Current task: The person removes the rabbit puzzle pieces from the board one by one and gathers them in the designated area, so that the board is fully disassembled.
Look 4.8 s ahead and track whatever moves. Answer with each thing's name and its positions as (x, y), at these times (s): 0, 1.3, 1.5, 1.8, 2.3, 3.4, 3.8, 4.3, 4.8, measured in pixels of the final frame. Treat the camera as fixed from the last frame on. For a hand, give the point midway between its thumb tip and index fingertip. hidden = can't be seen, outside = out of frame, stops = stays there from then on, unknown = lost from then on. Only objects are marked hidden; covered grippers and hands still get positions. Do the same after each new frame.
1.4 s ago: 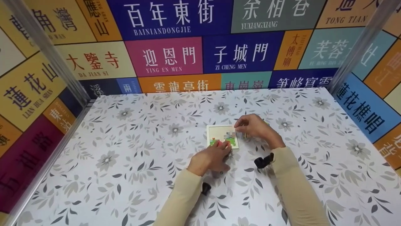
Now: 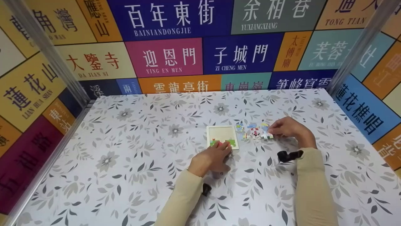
right hand: (272, 128) (273, 132) (268, 127) (247, 124) (226, 122) (220, 134) stops

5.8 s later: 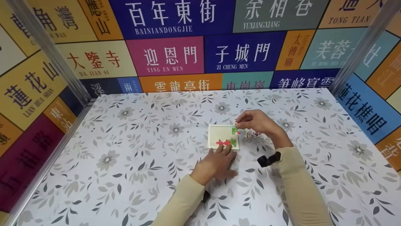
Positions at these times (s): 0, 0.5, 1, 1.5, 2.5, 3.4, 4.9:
green corner puzzle piece with orange spot: (236, 130) (248, 143) (249, 146) stops
right hand: (239, 121) (253, 135) (254, 139) (252, 139) (226, 132) (229, 137) (230, 138)

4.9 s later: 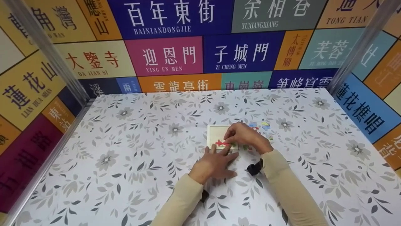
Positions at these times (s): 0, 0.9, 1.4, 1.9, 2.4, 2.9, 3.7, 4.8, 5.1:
red puzzle piece: (222, 143) (222, 143) (241, 137) (258, 145) stops
right hand: (229, 138) (228, 137) (247, 130) (265, 137) (264, 139) (264, 140) (256, 133) (235, 138) (235, 138)

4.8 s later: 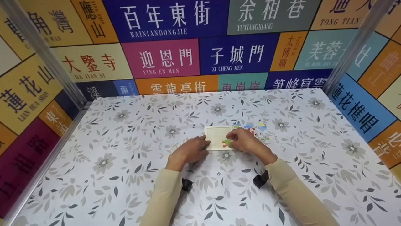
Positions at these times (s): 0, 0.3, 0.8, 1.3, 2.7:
green corner puzzle piece with red tab: (227, 143) (227, 143) (227, 144) (249, 136) (267, 145)
right hand: (232, 139) (232, 139) (232, 138) (257, 131) (272, 140)

